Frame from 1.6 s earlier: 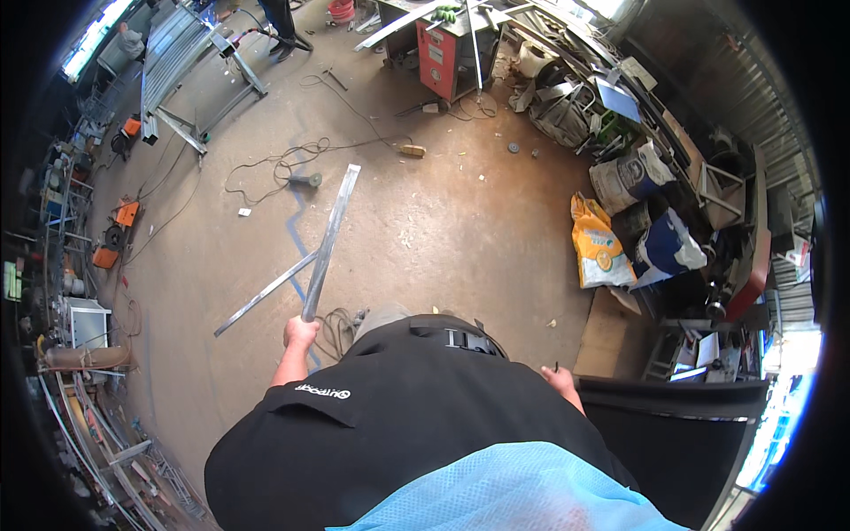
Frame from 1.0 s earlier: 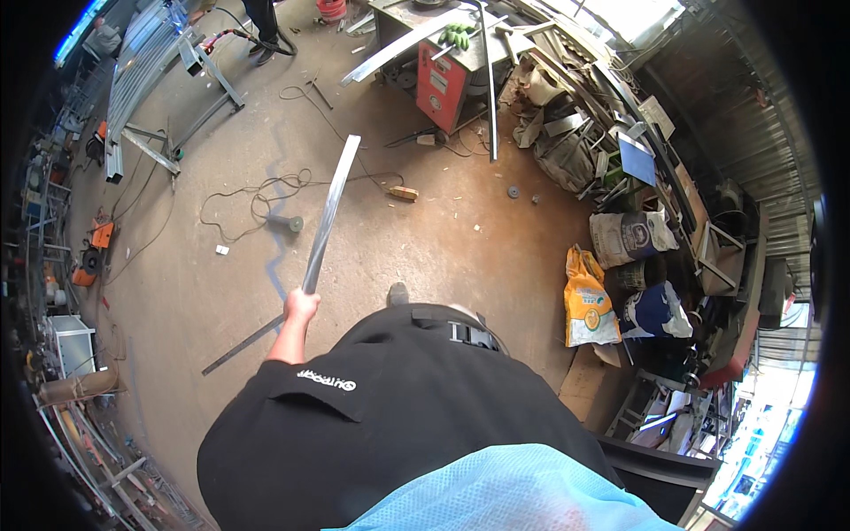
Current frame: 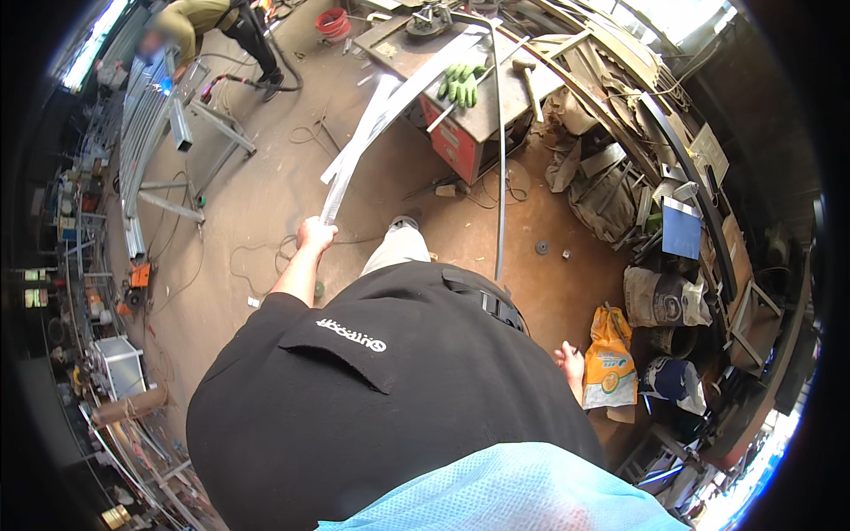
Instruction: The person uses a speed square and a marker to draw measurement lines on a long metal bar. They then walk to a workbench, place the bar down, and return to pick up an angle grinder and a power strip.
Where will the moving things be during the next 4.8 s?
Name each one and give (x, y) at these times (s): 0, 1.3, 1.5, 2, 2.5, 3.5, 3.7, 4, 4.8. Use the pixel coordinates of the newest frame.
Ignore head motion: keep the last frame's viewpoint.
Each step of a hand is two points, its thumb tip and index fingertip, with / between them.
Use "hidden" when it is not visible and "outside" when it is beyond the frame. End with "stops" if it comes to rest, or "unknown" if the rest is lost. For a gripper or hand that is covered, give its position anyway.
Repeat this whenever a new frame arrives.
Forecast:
long shiny silver metal bar: (357, 146) (439, 76) (443, 73) (437, 79) (440, 78) hidden hidden hidden hidden
black marker: (575, 349) hidden hidden hidden hidden (393, 418) (396, 426) (353, 425) hidden
left hand: (334, 231)/(326, 228) (411, 113)/(402, 111) (421, 110)/(407, 104) (406, 144)/(388, 117) (402, 139)/(391, 118) (482, 263)/(499, 256) (502, 292)/(518, 286) (516, 366)/(529, 361) (460, 510)/(464, 508)
right hand: (562, 343)/(561, 348) (471, 365)/(467, 370) (465, 362)/(460, 367) (452, 360)/(448, 366) (434, 360)/(429, 366) (403, 411)/(393, 402) (404, 425)/(398, 411) (363, 439)/(363, 421) (351, 450)/(351, 446)

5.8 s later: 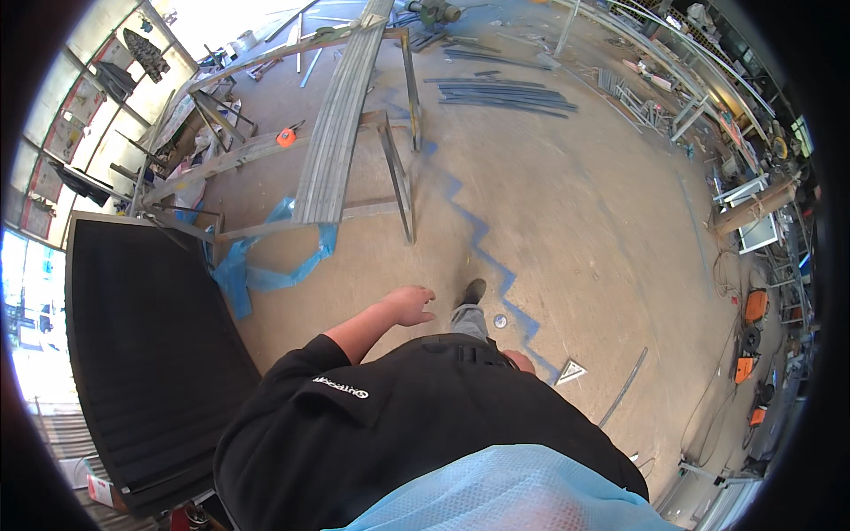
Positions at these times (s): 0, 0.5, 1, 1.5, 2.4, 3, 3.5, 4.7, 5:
blue-grey metal tube: hidden hidden hidden hidden (518, 97) (518, 97) (512, 109) (607, 56) (610, 28)
left hand: (429, 319)/(428, 301) (418, 255)/(409, 244) (539, 49)/(557, 44) outside (554, 100)/(547, 102) (571, 104)/(565, 103) (565, 95)/(558, 93) (564, 91)/(557, 95) (560, 82)/(553, 85)
right hand: (497, 356)/(500, 356) (525, 288)/(526, 286) (586, 239)/(581, 256) (592, 229)/(588, 246) (617, 130)/(623, 137) (562, 117)/(561, 116) (549, 126)/(547, 126) (643, 97)/(645, 99) (642, 80)/(645, 84)

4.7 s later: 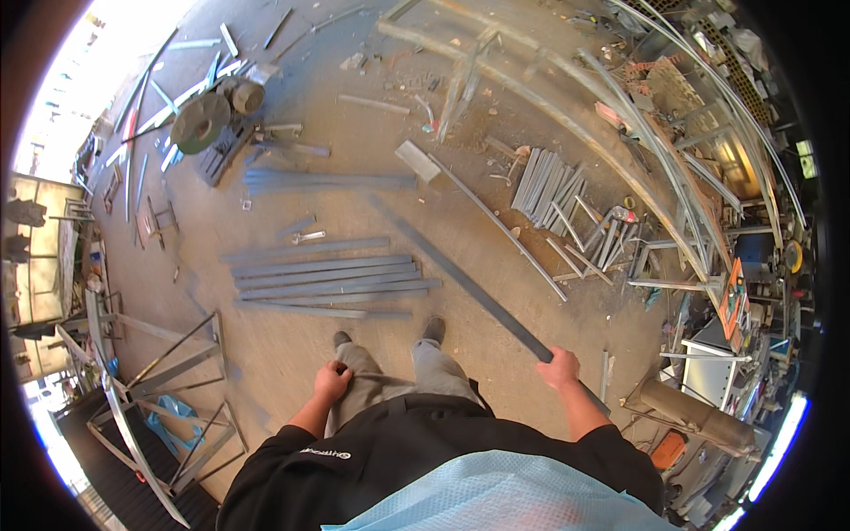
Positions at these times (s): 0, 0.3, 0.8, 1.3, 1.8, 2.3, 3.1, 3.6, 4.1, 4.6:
blue-grey metal tube: (478, 292) (536, 184) (572, 91) (581, 92) (584, 98) (577, 97) hidden hidden hidden hidden
blue-grey metal tube: (332, 300) (332, 300) (332, 300) (332, 300) (332, 300) (332, 300) (332, 300) (332, 300) (332, 300) (359, 299)
left hand: (351, 373)/(344, 369) (357, 337)/(347, 337) (359, 280)/(352, 283) (359, 221)/(354, 227) (415, 308)/(400, 314) (445, 308)/(430, 314) (448, 379)/(437, 379) (438, 390)/(423, 389) (434, 383)/(419, 382) (431, 380)/(416, 381)
right hand: (539, 363)/(546, 360) (559, 330)/(564, 332) (598, 212)/(604, 215) (618, 191)/(623, 191) (621, 194)/(629, 192) (613, 176)/(619, 175) (467, 270)/(469, 259) (412, 275)/(403, 249) (407, 272)/(401, 251) (406, 325)/(406, 311)

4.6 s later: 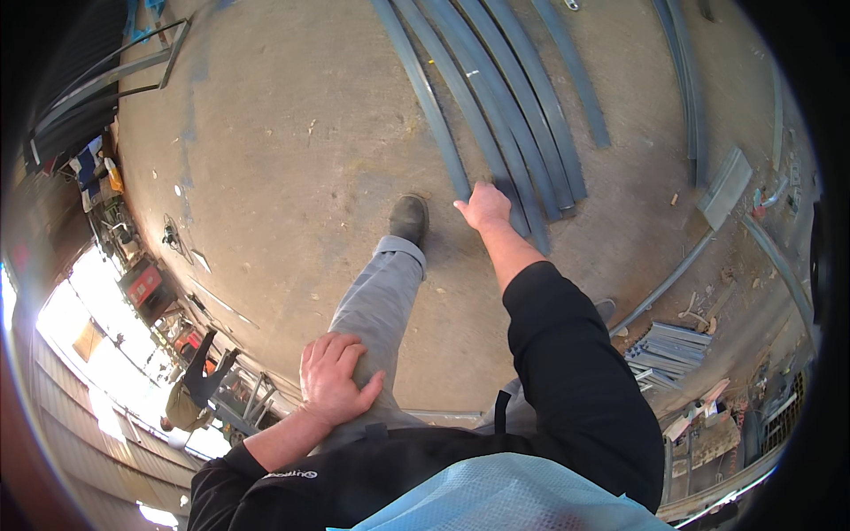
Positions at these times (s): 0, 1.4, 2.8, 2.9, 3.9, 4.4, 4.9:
blue-grey metal tube: (471, 109) (519, 213) outside outside (700, 520) (714, 515) (734, 498)
left hand: (376, 375)/(362, 352) (434, 361)/(420, 341) (626, 463)/(608, 442) (628, 471)/(610, 452) (704, 463)/(702, 447) (619, 307)/(570, 278) (422, 379)/(409, 354)
right hand: (457, 203)/(480, 191) (606, 392)/(609, 392) (489, 530)/(497, 530) (485, 527)/(492, 529) (581, 490)/(582, 492) (604, 496)/(610, 498) (654, 470)/(661, 459)

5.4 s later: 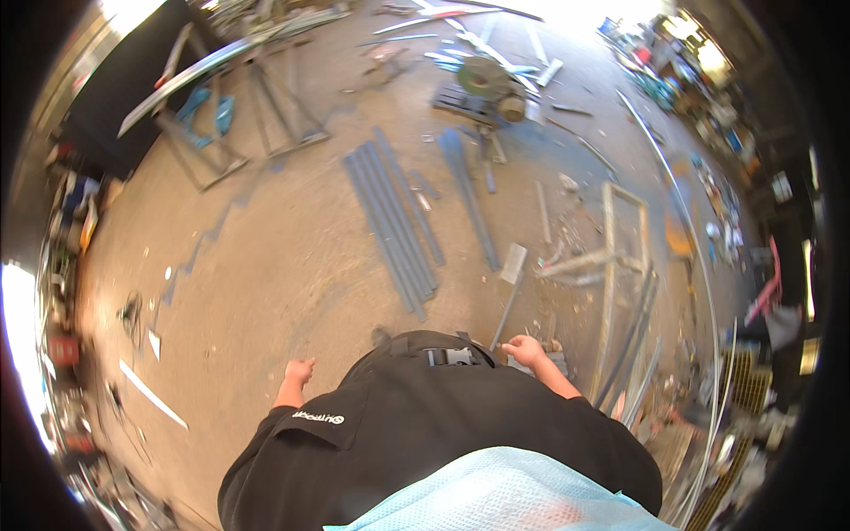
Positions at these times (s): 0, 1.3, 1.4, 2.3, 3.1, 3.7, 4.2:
left hand: (313, 358)/(313, 368) (309, 365)/(314, 375) (323, 384)/(332, 395) (235, 394)/(247, 403) (186, 376)/(199, 386) (133, 349)/(140, 357) (116, 323)/(123, 332)
right hand: (500, 347)/(508, 347) (368, 185)/(377, 186) (356, 187)/(363, 188) (254, 224)/(261, 220) (159, 234)/(165, 233) (168, 226)/(174, 225) (127, 198)/(132, 198)

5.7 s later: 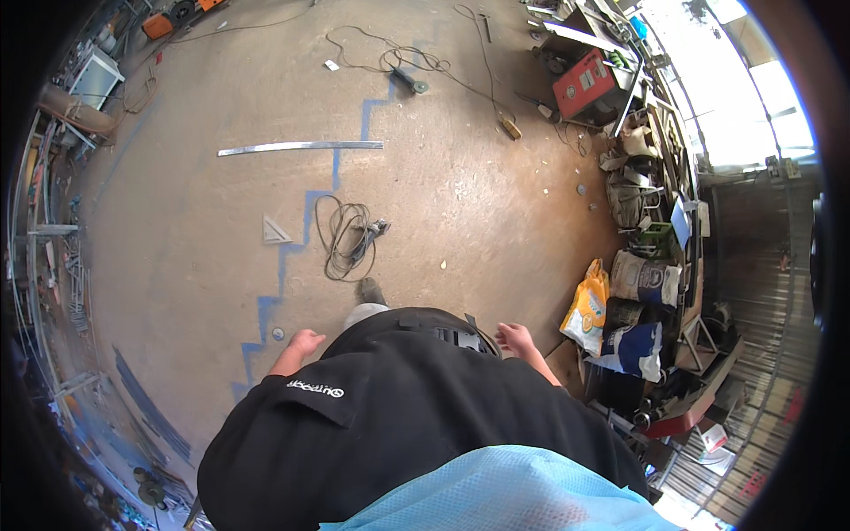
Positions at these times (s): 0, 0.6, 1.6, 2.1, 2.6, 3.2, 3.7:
angle grinder with coiled cord: (368, 239) (368, 239) (368, 239) (374, 244) (368, 237) (349, 196) (361, 126)
left hand: (325, 338)/(316, 341) (327, 331)/(322, 341) (386, 268)/(376, 270) (374, 254)/(369, 250) (371, 257)/(360, 249) (361, 228)/(346, 218) (388, 153)/(374, 144)
right hand: (498, 324)/(496, 329) (464, 233)/(469, 236) (455, 266)/(457, 252) (455, 230)/(452, 221) (453, 243)/(452, 236) (421, 238)/(421, 227) (398, 183)/(375, 173)

